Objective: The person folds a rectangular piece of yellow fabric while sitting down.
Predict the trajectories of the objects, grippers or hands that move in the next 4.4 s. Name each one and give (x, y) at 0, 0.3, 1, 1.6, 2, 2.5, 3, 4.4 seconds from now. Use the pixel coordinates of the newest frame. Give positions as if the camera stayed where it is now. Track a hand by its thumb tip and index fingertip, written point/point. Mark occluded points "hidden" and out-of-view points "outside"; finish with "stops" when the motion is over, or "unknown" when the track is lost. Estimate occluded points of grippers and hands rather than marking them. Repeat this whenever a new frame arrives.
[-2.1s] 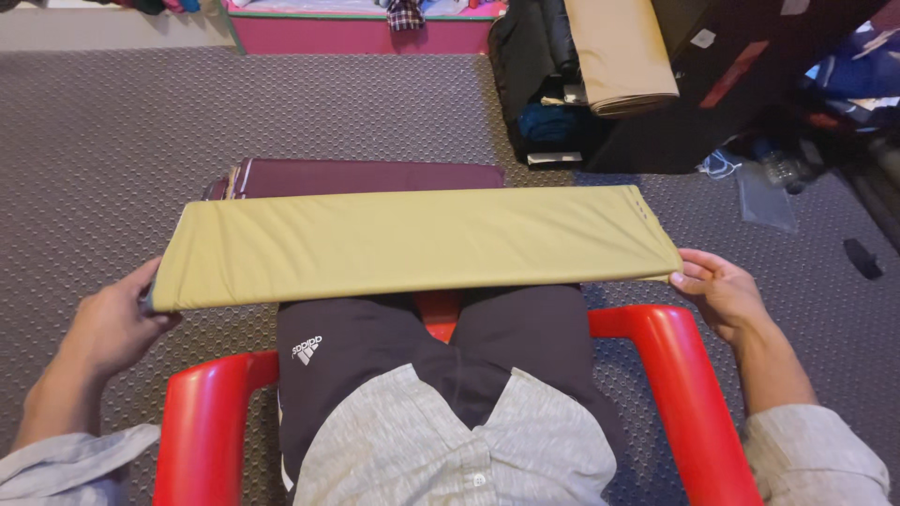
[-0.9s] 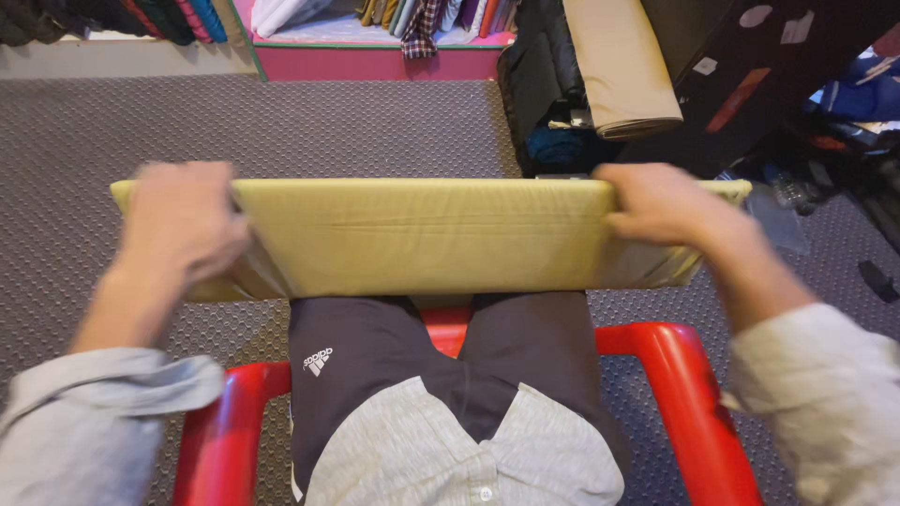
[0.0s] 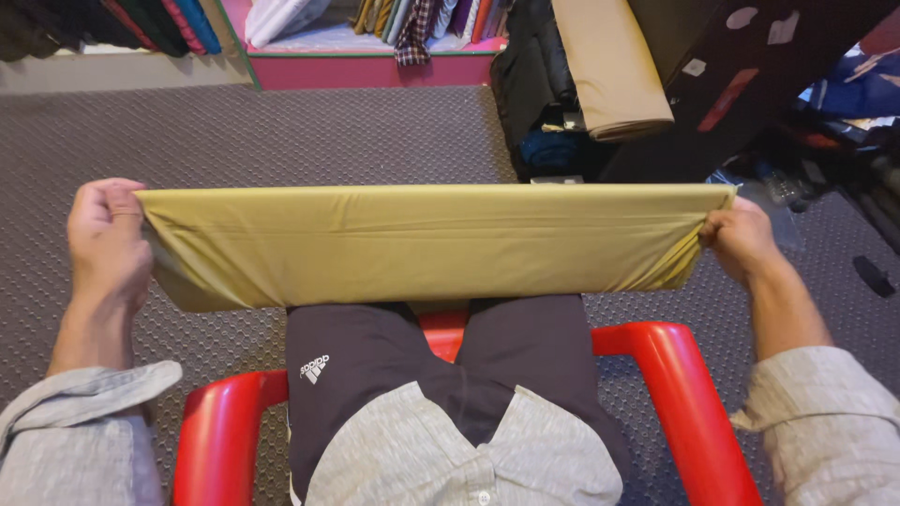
left hand: (118, 181)/(137, 189) (180, 256)/(196, 261) (211, 280)/(210, 279) (208, 281)/(207, 278) (209, 282)/(206, 279) (208, 283)/(207, 280) (208, 282)/(209, 282) (197, 323)/(192, 285)
right hand: (707, 237)/(706, 218) (664, 275)/(654, 251) (641, 300)/(656, 260) (635, 293)/(643, 289) (663, 293)/(682, 267) (657, 294)/(664, 284) (649, 274)/(665, 284) (677, 301)/(682, 296)

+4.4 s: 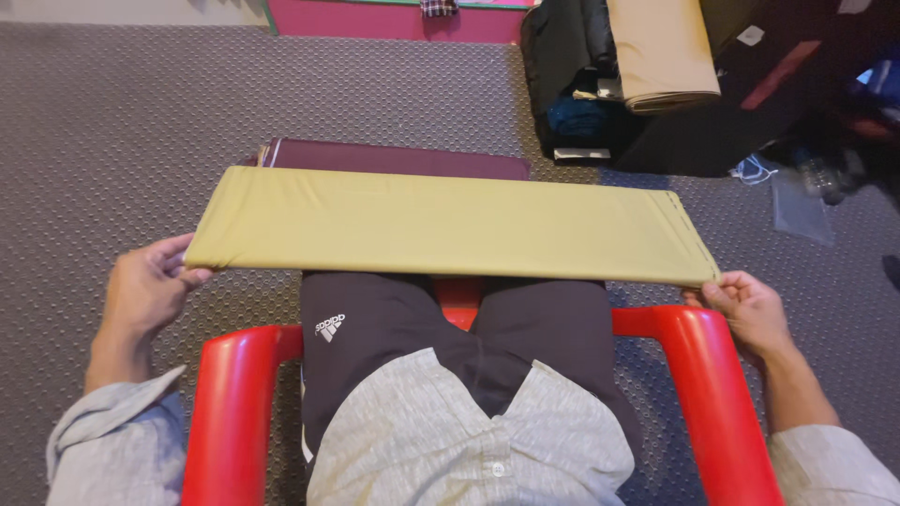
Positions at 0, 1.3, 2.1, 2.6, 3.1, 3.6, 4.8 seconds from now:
yellow fabric bolt: (451, 226) (466, 200) (462, 195) (467, 206) (459, 194) (454, 218) (460, 213)
left hand: (211, 277)/(206, 237) (429, 162)/(407, 163) (131, 115)/(136, 126) (243, 261)/(236, 229) (219, 262)/(214, 234) (204, 268)/(201, 252) (300, 195)/(309, 178)
right hand: (706, 290)/(711, 286) (548, 188)/(543, 171) (755, 185)/(732, 163) (721, 232)/(740, 206) (700, 263)/(692, 245) (694, 284)/(687, 266) (654, 207)/(638, 191)

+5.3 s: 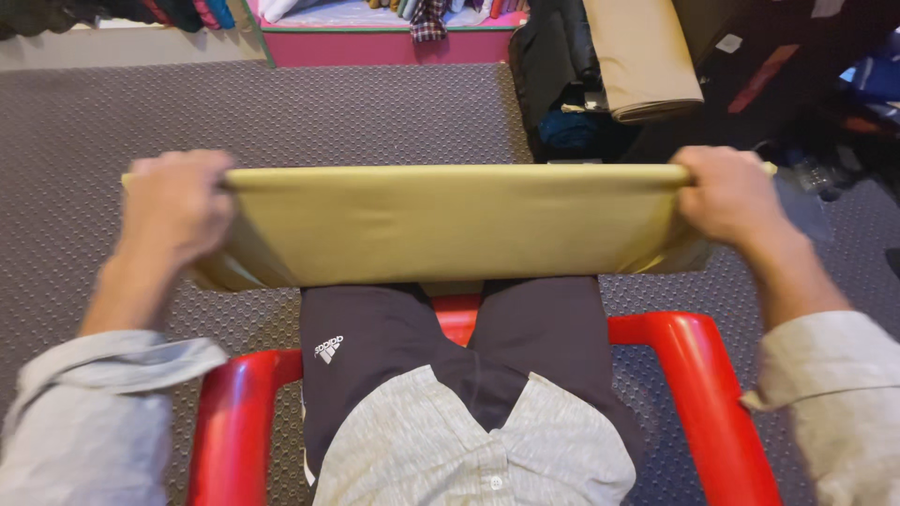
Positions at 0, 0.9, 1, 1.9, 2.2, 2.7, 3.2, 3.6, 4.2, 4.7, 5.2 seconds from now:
yellow fabric bolt: (450, 224) (444, 217) (445, 235) (447, 241) (448, 238) (452, 230) (442, 211) (444, 208) (442, 243) (440, 241) (445, 228)
left hand: (215, 199)/(219, 191) (205, 242)/(209, 233) (212, 247)/(225, 251) (228, 317)/(194, 233) (231, 285)/(253, 257) (146, 225)/(179, 210) (213, 262)/(205, 231) (213, 261)/(208, 220) (215, 321)/(218, 256) (200, 314)/(182, 231) (128, 236)/(153, 229)
right hand: (692, 196)/(679, 182) (676, 241)/(670, 230) (669, 246)/(662, 243) (681, 293)/(692, 222) (670, 276)/(638, 230) (759, 207)/(731, 191) (667, 259)/(664, 236) (668, 269)/(675, 251) (684, 294)/(672, 272) (675, 293)/(667, 227) (746, 222)/(723, 203)

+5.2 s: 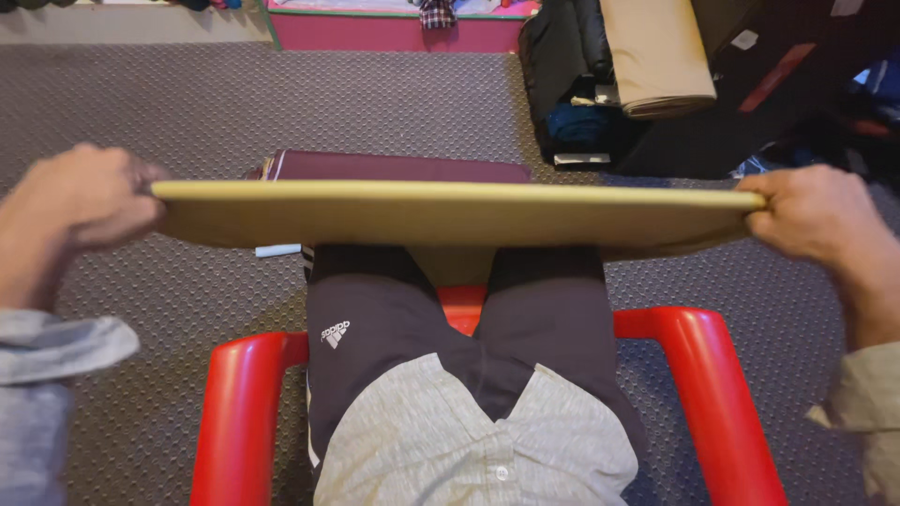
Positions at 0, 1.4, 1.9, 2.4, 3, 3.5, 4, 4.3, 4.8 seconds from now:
yellow fabric bolt: (457, 214) (451, 230) (452, 232) (459, 228) (465, 210) (472, 205) (465, 215) (459, 220) (455, 228)
left hand: (139, 210)/(164, 204) (232, 253)/(230, 243) (200, 290)/(193, 274) (249, 281)/(271, 221) (328, 194)/(338, 175) (163, 163)/(181, 152) (224, 228)/(226, 243) (237, 278)/(232, 237) (206, 292)/(213, 267)
right hand: (760, 219)/(737, 199) (687, 260)/(675, 252) (690, 290)/(685, 267) (655, 285)/(642, 231) (602, 205)/(602, 177) (750, 194)/(738, 170) (701, 265)/(709, 259) (681, 274)/(672, 247) (692, 290)/(689, 255)

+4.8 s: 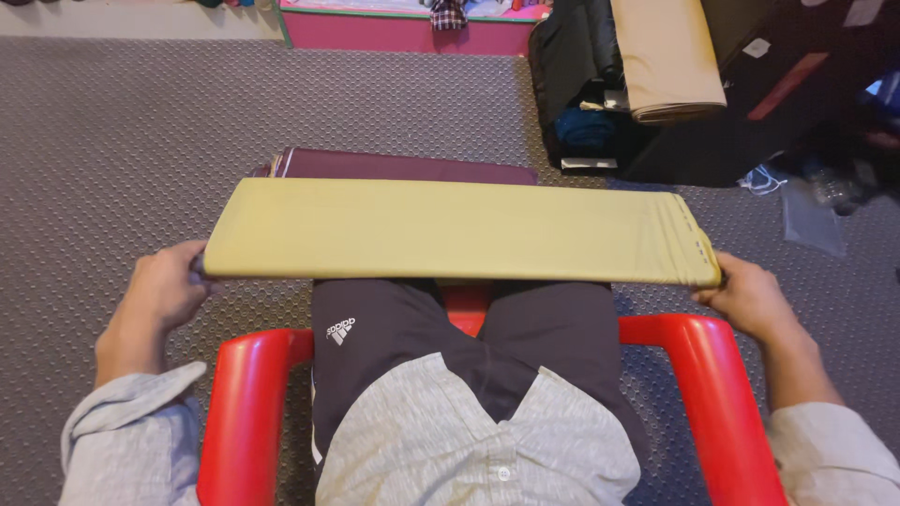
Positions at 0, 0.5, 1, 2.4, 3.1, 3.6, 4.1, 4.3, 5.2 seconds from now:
yellow fabric bolt: (461, 232) (481, 217) (465, 206) (469, 202) (469, 203) (469, 200) (459, 239) stops
left hand: (211, 290)/(219, 264) (220, 219)/(255, 199) (428, 187)/(408, 152) (248, 145)/(208, 161) (249, 144)/(209, 161) (226, 141)/(190, 135) (226, 236)/(238, 242) (231, 302)/(233, 238) (246, 286)/(270, 225)
right hand: (698, 301)/(696, 265) (739, 238)/(703, 216) (564, 200)/(558, 160) (665, 264)/(673, 233) (680, 266)/(688, 242) (691, 260)/(699, 252) (704, 297)/(710, 298) (700, 292)/(704, 294) (661, 282)/(642, 230)

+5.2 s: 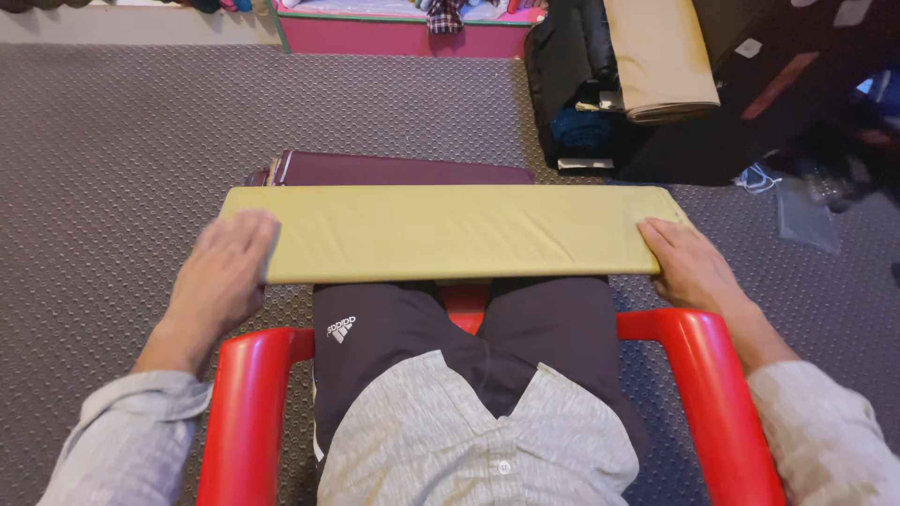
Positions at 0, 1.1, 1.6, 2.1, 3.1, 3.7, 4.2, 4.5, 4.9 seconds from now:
yellow fabric bolt: (453, 233) (464, 204) (477, 203) (450, 209) (453, 230) stops
left hand: (248, 284)/(272, 222) (360, 114)/(334, 147) (195, 99)/(197, 132) (201, 165)/(210, 192) (208, 286)/(220, 268) (219, 296)/(215, 225) (270, 281)/(281, 215) stops
right hand: (659, 276)/(639, 224) (605, 165)/(638, 165) (749, 144)/(737, 155) (679, 216)/(677, 204) (684, 278)/(683, 247) (682, 293)/(700, 236) (678, 282)/(686, 258) (690, 294)/(713, 261) (703, 276)/(716, 268)

